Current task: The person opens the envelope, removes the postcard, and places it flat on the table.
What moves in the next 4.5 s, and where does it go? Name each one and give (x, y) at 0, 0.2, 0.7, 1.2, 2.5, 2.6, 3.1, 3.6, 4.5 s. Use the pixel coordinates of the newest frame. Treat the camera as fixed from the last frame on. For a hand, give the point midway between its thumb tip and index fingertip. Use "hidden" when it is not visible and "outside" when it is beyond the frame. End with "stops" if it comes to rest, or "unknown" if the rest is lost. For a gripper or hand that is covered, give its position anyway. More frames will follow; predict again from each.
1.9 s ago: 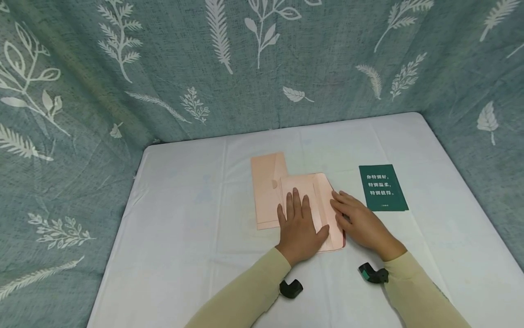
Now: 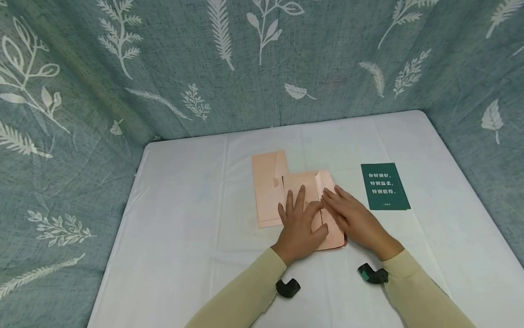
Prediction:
right hand: (315, 204) (312, 207) (308, 212) (307, 213) (317, 210) (318, 210) (321, 211) (326, 211) (336, 194)

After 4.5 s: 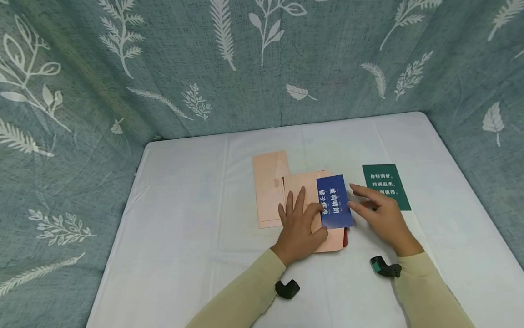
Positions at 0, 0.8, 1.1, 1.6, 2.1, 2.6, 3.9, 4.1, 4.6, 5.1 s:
blue postcard with white text: (334, 202) (334, 202) (334, 203) (335, 202) (337, 201) (341, 197) (354, 190) (357, 190) (363, 188) (372, 185)
right hand: (337, 195) (333, 194) (333, 197) (334, 197) (338, 196) (343, 193) (355, 187) (358, 186) (365, 184) (374, 182)

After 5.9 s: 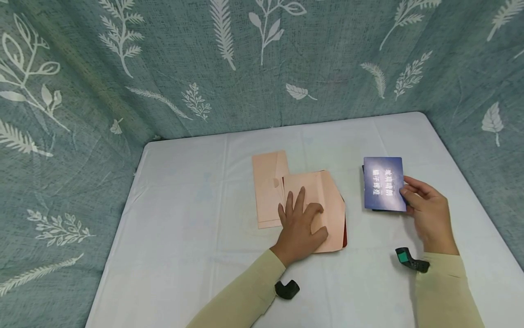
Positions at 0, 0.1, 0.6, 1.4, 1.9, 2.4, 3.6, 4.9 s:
right hand: (387, 181) (388, 182) (391, 181) (399, 182) (384, 182) (329, 198) (324, 206) unknown

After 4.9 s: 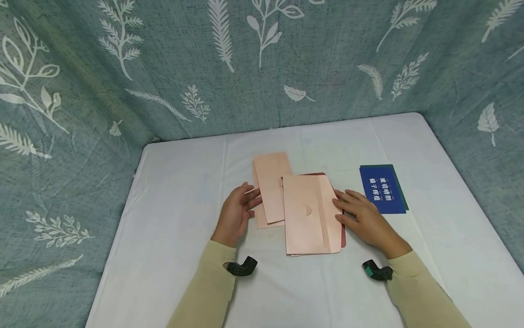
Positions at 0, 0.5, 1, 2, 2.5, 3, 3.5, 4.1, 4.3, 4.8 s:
pink paper envelope: (274, 188) (275, 187) (274, 186) (248, 174) (264, 179) (275, 186) (288, 196) (300, 205) (301, 207) (304, 210)
left hand: (241, 184) (253, 188) (250, 188) (226, 181) (238, 184) (249, 190) (261, 200) (271, 207) stops

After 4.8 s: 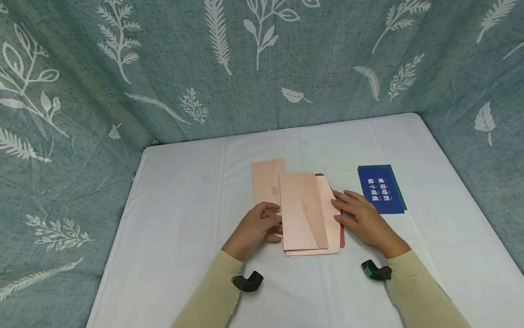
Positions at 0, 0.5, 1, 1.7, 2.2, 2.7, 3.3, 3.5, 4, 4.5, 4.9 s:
left hand: (270, 211) (279, 210) (290, 222) (287, 220) unknown
right hand: (321, 207) (321, 207) (322, 207) (303, 215) (298, 220) (299, 219) (305, 209) (307, 206) (312, 203) (316, 203) (318, 208)

